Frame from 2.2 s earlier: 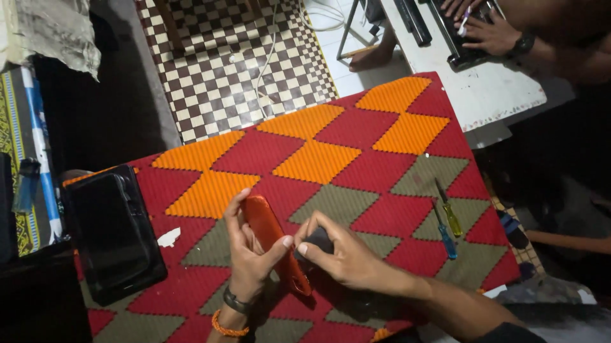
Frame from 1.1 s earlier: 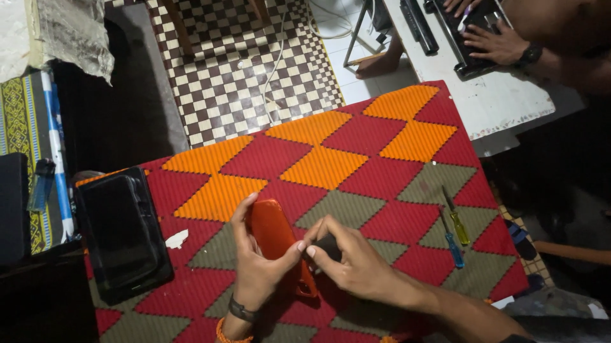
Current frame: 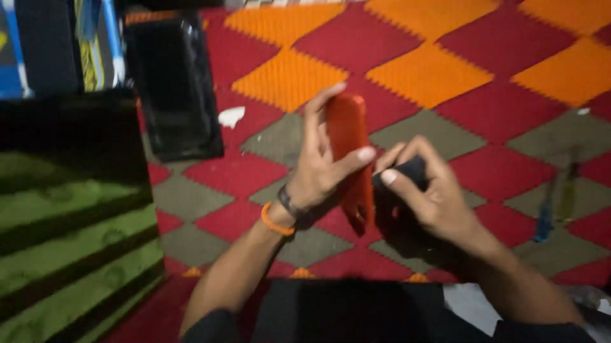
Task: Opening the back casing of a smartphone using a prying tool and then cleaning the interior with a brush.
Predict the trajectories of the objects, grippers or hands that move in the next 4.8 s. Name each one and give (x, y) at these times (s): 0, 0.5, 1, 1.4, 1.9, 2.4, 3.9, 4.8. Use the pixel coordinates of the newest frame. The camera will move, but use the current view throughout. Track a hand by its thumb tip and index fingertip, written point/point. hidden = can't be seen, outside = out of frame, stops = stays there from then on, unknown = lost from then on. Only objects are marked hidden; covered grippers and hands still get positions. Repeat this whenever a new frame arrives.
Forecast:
smartphone body: (351, 160) (353, 156) (351, 156) (351, 160) (347, 161) (347, 160) (304, 125) (290, 131)
orange phone back cover: (350, 160) (352, 156) (350, 156) (349, 160) (346, 161) (346, 160) (319, 111) (300, 115)
gray prying scraper tool: (407, 175) (408, 179) (405, 178) (407, 180) (402, 185) (404, 184) (398, 158) (398, 178)
left hand: (372, 156)/(337, 84) (362, 143)/(338, 83) (361, 144)/(331, 82) (369, 158)/(323, 95) (369, 161)/(326, 96) (370, 160)/(328, 95) (262, 98)/(273, 60) (245, 114)/(230, 78)
right hand: (380, 176)/(392, 175) (383, 179)/(398, 179) (382, 179)/(391, 180) (387, 179)/(395, 178) (378, 180)/(390, 181) (382, 178)/(393, 181) (388, 170)/(392, 154) (384, 179)/(380, 195)

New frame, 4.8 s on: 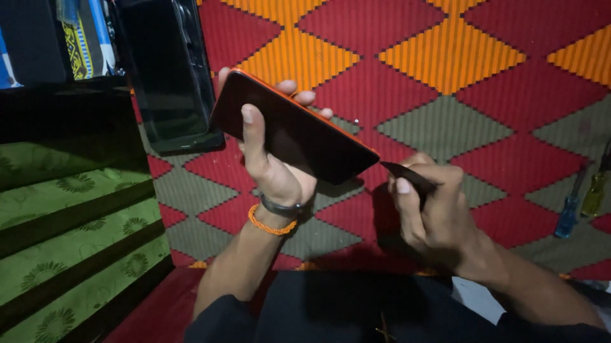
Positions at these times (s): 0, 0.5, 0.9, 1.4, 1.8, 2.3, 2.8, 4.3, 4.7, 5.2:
smartphone body: (294, 128) (295, 130) (306, 140) (321, 149) (369, 166) (377, 166) (403, 207) (375, 156) (375, 155) (358, 133)
orange phone back cover: (305, 111) (307, 112) (312, 119) (334, 120) (359, 110) (373, 113) (410, 177) (381, 126) (392, 148) (336, 109)
gray prying scraper tool: (412, 177) (412, 174) (400, 179) (402, 180) (425, 152) (433, 138) (473, 114) (420, 128) (422, 127) (470, 111)
left hand: (244, 112)/(228, 70) (245, 115)/(231, 73) (264, 122)/(282, 90) (301, 129)/(295, 88) (373, 140)/(380, 121) (388, 147)/(385, 107) (428, 217)/(441, 183) (392, 188)/(385, 103) (373, 174)/(397, 109) (393, 196)/(426, 189)
right hand: (397, 179)/(392, 195) (398, 179)/(406, 174) (385, 186)/(391, 181) (390, 176)/(391, 164) (413, 152)/(423, 152) (422, 140)/(427, 145) (464, 120)/(471, 118) (402, 151)/(412, 160) (405, 144)/(413, 154) (439, 129)/(457, 119)

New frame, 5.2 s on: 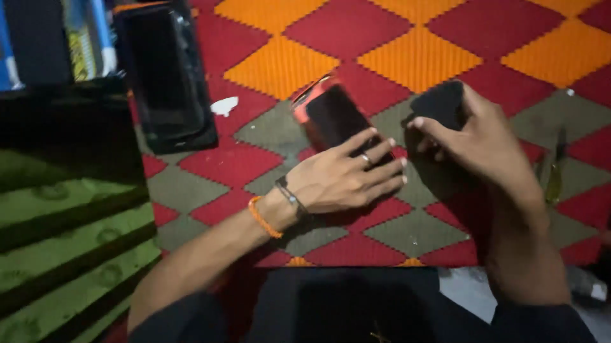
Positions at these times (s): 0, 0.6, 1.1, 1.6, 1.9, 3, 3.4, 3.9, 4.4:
smartphone body: (344, 129) (298, 162) (287, 156) (247, 160) (257, 146) (320, 135) (327, 140) stops
orange phone back cover: (323, 107) (353, 127) (366, 126) (368, 125) (372, 122) (376, 133) stops
gray prying scraper tool: (440, 105) (399, 126) (407, 126) (408, 125) (409, 124) (408, 136) (415, 145) (562, 54) outside
left hand: (377, 186)/(406, 178) (317, 211)/(350, 206) (297, 195)/(331, 190) (238, 171)/(207, 166) (253, 180)/(193, 166) (348, 194)/(291, 177) (380, 213)/(367, 183) (358, 192)/(362, 174) (325, 185)/(331, 177)
right hand: (415, 122)/(430, 113) (386, 137)/(395, 136) (393, 139)/(414, 133) (396, 139)/(420, 134) (397, 139)/(411, 120) (395, 154)/(410, 129) (381, 160)/(409, 141) (553, 95)/(549, 77) (438, 22)/outside

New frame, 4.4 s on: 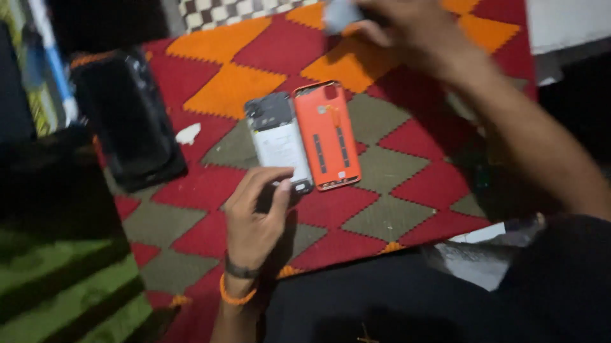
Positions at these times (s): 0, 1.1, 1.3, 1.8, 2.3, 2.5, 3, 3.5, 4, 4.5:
orange phone back cover: (327, 135) (332, 137) (337, 136) stops
gray prying scraper tool: (348, 13) (353, 30) stops
left hand: (286, 182)/(291, 174) (297, 174)/(284, 111) (297, 174)/(285, 111) (301, 173)/(283, 109) (290, 188)/(271, 114) (293, 189)/(274, 115) (293, 185)/(275, 115) (288, 156)/(271, 111) (280, 150)/(268, 112) (284, 151)/(275, 108)
right hand: (356, 31)/(345, 3) (347, 117)/(354, 104) (354, 117)/(356, 101) (353, 117)/(358, 111) (356, 114)/(364, 110) (356, 110)/(365, 110) (357, 110)/(366, 107) (357, 110)/(366, 111) (355, 109)/(364, 110) (356, 112)/(361, 99)

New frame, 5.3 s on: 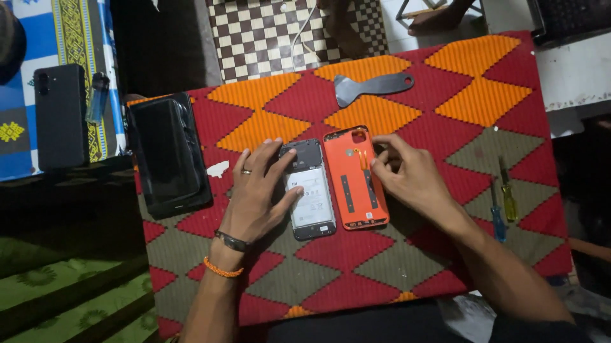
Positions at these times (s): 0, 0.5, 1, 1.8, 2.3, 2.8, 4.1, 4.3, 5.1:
left hand: (300, 190)/(295, 153) (300, 189)/(296, 152) (301, 192)/(294, 149) (291, 162)/(290, 143) (292, 164)/(287, 150) stops
right hand: (376, 164)/(372, 143) (381, 166)/(373, 138) (385, 165)/(374, 139) (383, 165)/(376, 140) (378, 169)/(373, 144) (374, 166)/(373, 146) (373, 166)/(373, 144) (373, 166)/(373, 143) (385, 161)/(386, 137)

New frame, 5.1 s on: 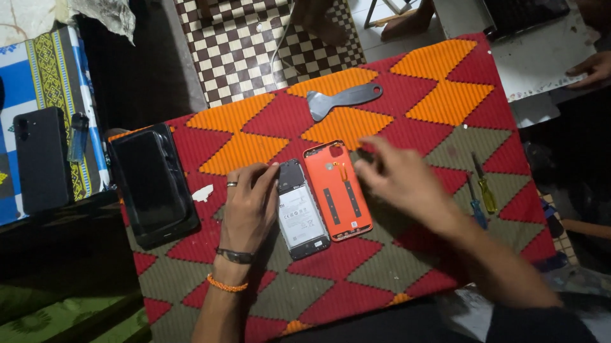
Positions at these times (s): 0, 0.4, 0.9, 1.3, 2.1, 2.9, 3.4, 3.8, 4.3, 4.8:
smartphone body: (301, 210) (301, 210) (301, 210) (301, 210) (301, 210) (319, 227) (289, 210) (242, 214) stops
orange phone back cover: (337, 191) (337, 191) (337, 191) (337, 191) (337, 189) (358, 159) (358, 147) (359, 151) (318, 189) (322, 196)
purple and white toothbrush: hidden hidden (452, 12) (441, 16) (357, 153) (381, 116) (385, 108) (386, 112) (337, 155) (346, 154)
left hand: (274, 184)/(278, 167) (276, 187)/(273, 165) (276, 187)/(272, 167) (276, 188)/(272, 166) (294, 194)/(288, 169) (323, 221)/(311, 184) (322, 261)/(314, 202) (289, 252)/(265, 204) (288, 188)/(330, 171) (291, 189)/(343, 184)
right hand: (361, 168)/(359, 145) (459, 86)/(452, 77) (474, 50)/(478, 28) (441, 28)/(446, 9) (358, 184)/(371, 177) (384, 146)/(395, 149) (381, 136)/(392, 146) (381, 142)/(391, 150) (348, 173)/(350, 177) (369, 154)/(367, 147)

